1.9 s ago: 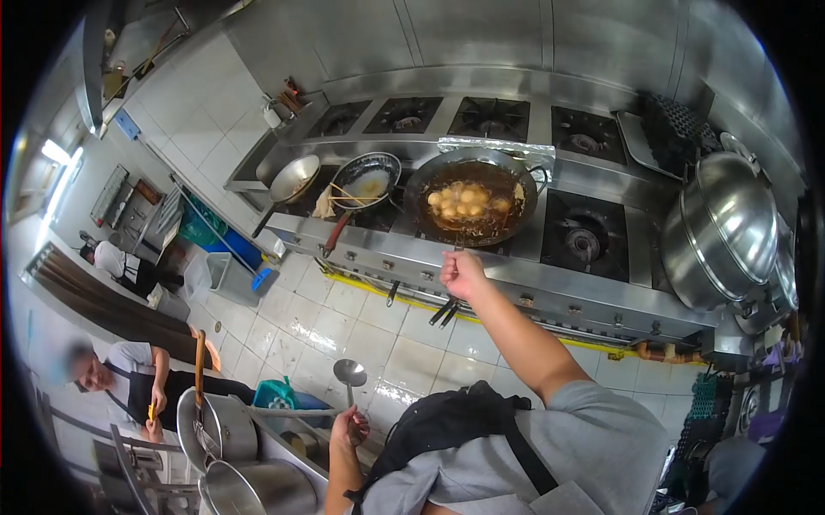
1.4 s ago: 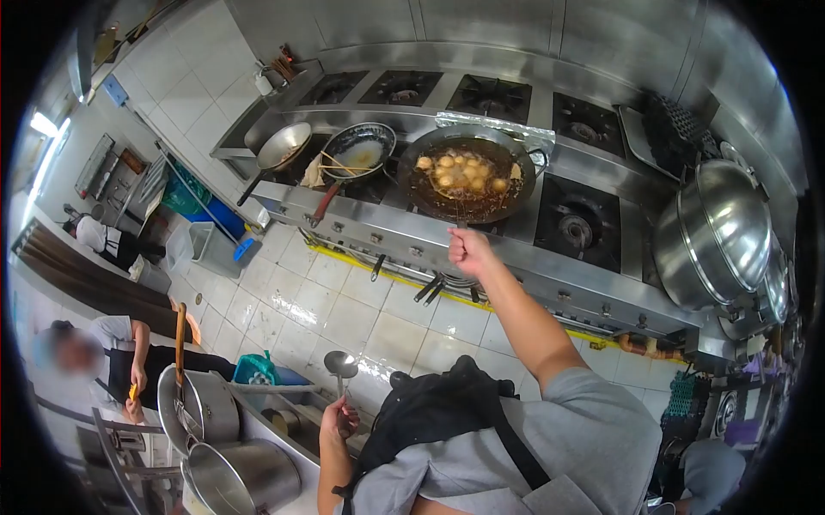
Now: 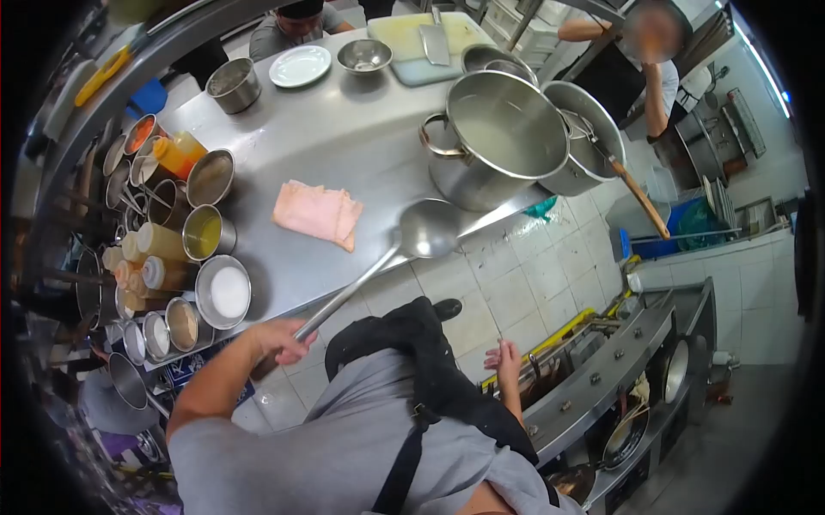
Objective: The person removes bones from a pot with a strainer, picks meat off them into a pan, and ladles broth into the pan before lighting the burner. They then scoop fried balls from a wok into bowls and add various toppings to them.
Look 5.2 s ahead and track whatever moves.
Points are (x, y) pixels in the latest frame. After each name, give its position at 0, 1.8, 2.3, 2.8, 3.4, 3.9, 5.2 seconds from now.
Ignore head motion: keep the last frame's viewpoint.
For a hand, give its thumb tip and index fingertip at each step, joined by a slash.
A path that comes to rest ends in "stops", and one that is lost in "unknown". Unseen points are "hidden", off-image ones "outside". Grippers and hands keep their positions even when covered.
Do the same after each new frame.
long steel ladle: (400, 247) (367, 330) stops
wide steel mixing bowl: (482, 61) (482, 61) (482, 61) (480, 62) (456, 123) (406, 249) outside
left hand: (307, 354)/(306, 342) (484, 86)/(479, 83) (466, 32)/(468, 37) (454, 81)/(462, 77) (440, 143)/(459, 129) (351, 207)/(361, 185) (559, 507)/(559, 502)
right hand: (505, 341)/(499, 340) (492, 384)/(489, 391) (500, 366)/(497, 372) (476, 387)/(465, 398) (550, 499)/(553, 482) outside outside

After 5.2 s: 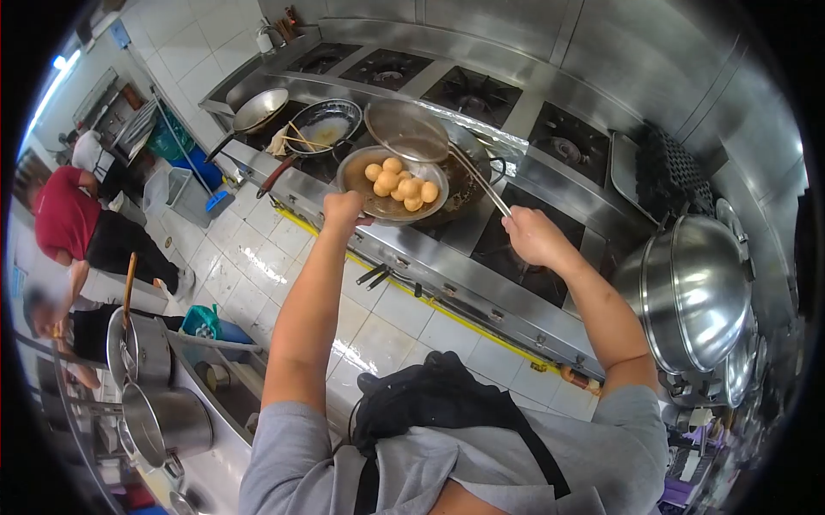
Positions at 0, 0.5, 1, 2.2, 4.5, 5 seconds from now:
wire mesh skimmer: (410, 131) (444, 145) (397, 168) (432, 101) hidden (406, 170)
wide steel mixing bowl: (391, 185) (336, 207) (291, 271) (386, 187) hidden hidden
batch of golden fried balls: (401, 183) (345, 213) (310, 276) (399, 184) hidden hidden
left hand: (359, 196)/(361, 194) (307, 252)/(307, 249) (283, 319)/(283, 317) (365, 221)/(361, 219) unknown
right hand: (505, 220)/(515, 227) (502, 212)/(505, 221) (440, 221)/(440, 225) (500, 206)/(498, 215) unknown

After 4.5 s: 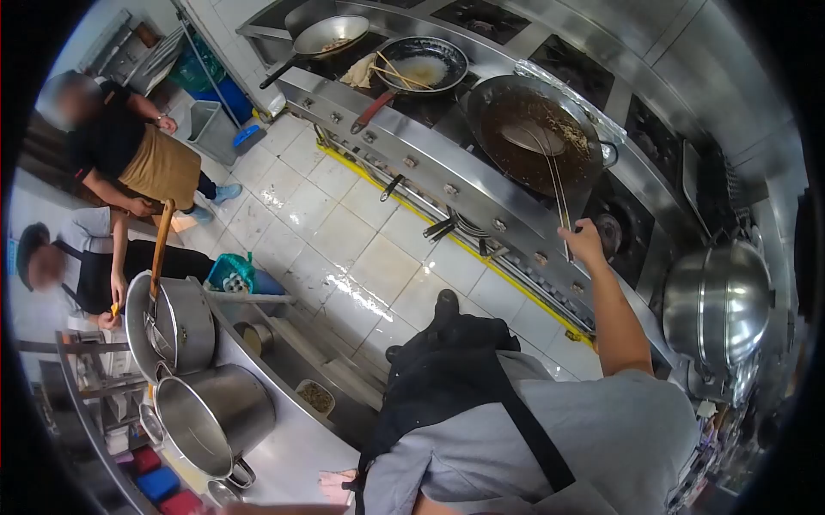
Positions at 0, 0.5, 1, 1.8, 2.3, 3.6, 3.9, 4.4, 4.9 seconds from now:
long steel ladle: (344, 510) (344, 510) (344, 510) (344, 510) (344, 510) (268, 500) (179, 294) (321, 68) (431, 112)

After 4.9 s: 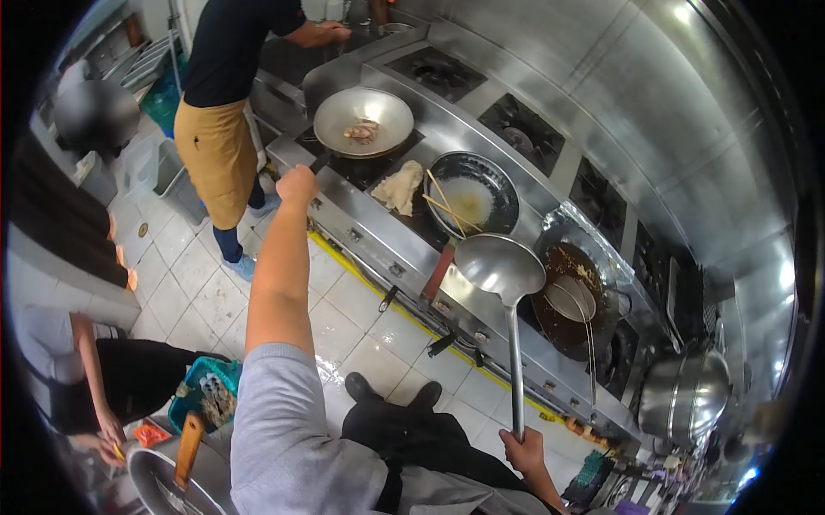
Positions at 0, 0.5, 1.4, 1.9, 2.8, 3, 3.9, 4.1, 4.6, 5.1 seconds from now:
long steel ladle: (509, 294) (534, 283) (389, 462) outside outside outside outside outside outside outside
silver pan with black handle: (363, 122) (348, 145) (335, 417) (355, 491) outside outside outside outside stops
left hand: (315, 185)/(302, 172) (361, 247)/(356, 254) (429, 507)/(424, 511) outside outside outside outside outside outside outside
right hand: (501, 433)/(510, 444) (522, 432)/(529, 442) (521, 410)/(530, 398) outside outside outside outside outside outside outside

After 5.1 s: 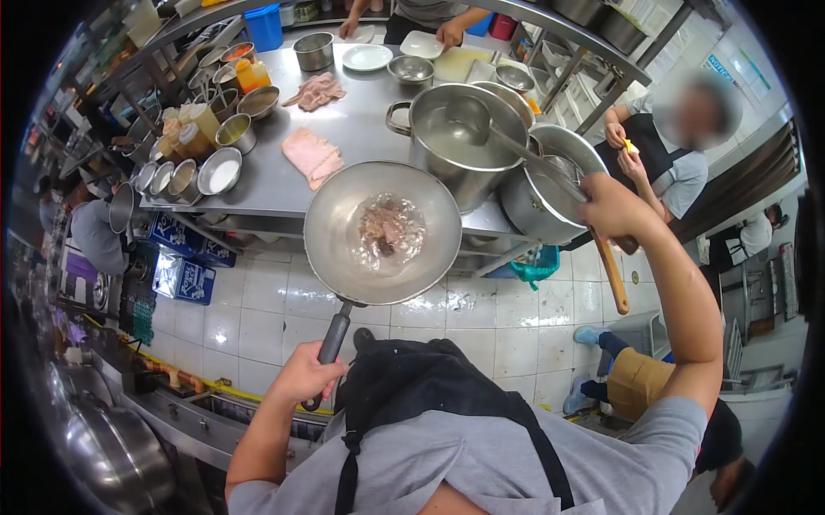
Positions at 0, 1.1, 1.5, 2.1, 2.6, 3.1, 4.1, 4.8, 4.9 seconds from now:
long steel ladle: (500, 138) (490, 161) (468, 177) (483, 130) (467, 145) (455, 139) (444, 140) (432, 143) (436, 145)
silver pan with black handle: (382, 233) (388, 232) (388, 235) (376, 240) (367, 240) (363, 245) (370, 235) (368, 229) (367, 228)
left hand: (347, 368)/(337, 368) (356, 370)/(347, 372) (355, 371)/(346, 373) (344, 374)/(334, 375) (327, 365)/(317, 364) (275, 338)/(267, 333) (273, 314)/(267, 309) stops
right hand: (585, 211)/(588, 206) (638, 263)/(616, 262) (623, 312)/(605, 301) (603, 272)/(601, 245) (562, 218)/(565, 214) (526, 250)/(530, 251) (509, 235)/(510, 239) (506, 217)/(490, 225) (515, 226)/(498, 235)

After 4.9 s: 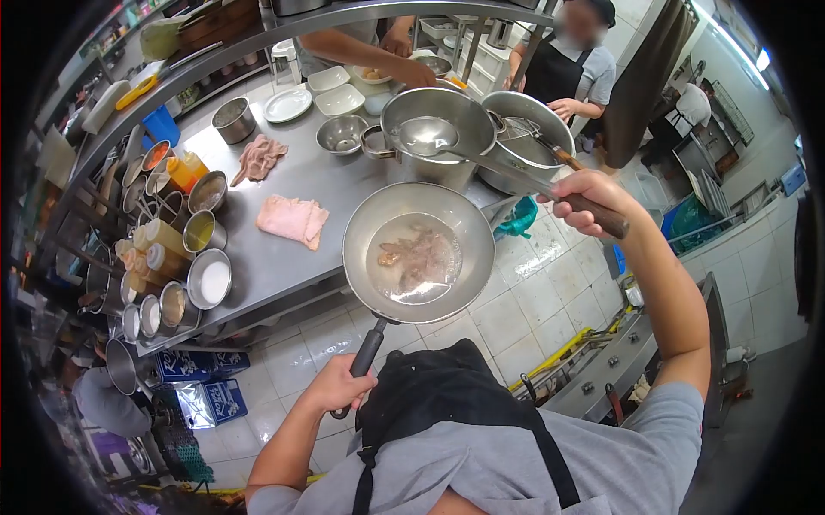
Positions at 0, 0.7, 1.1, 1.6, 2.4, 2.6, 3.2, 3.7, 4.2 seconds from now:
long steel ladle: (462, 152) (532, 227) (619, 271) (710, 323) (723, 351) (722, 352) (708, 371) (695, 380) (694, 382)
silver pan with black handle: (419, 252) (459, 258) (542, 273) (641, 302) (682, 356) (682, 364) stops
left hand: (377, 382)/(368, 381) (397, 367)/(388, 365) (478, 342)/(473, 337) (594, 319)/(592, 315) (664, 332)/(664, 328) (669, 332)/(669, 328) (672, 327)/(672, 323) (673, 331)/(672, 326) (678, 325)/(670, 326)
right hand: (559, 189)/(546, 201) (641, 334)/(625, 329) (661, 392)/(661, 377) (692, 423)/(697, 413) (688, 377)/(686, 378) (688, 369)/(686, 370) (672, 365)/(670, 367) (656, 365)/(652, 368) (654, 364)/(648, 367)

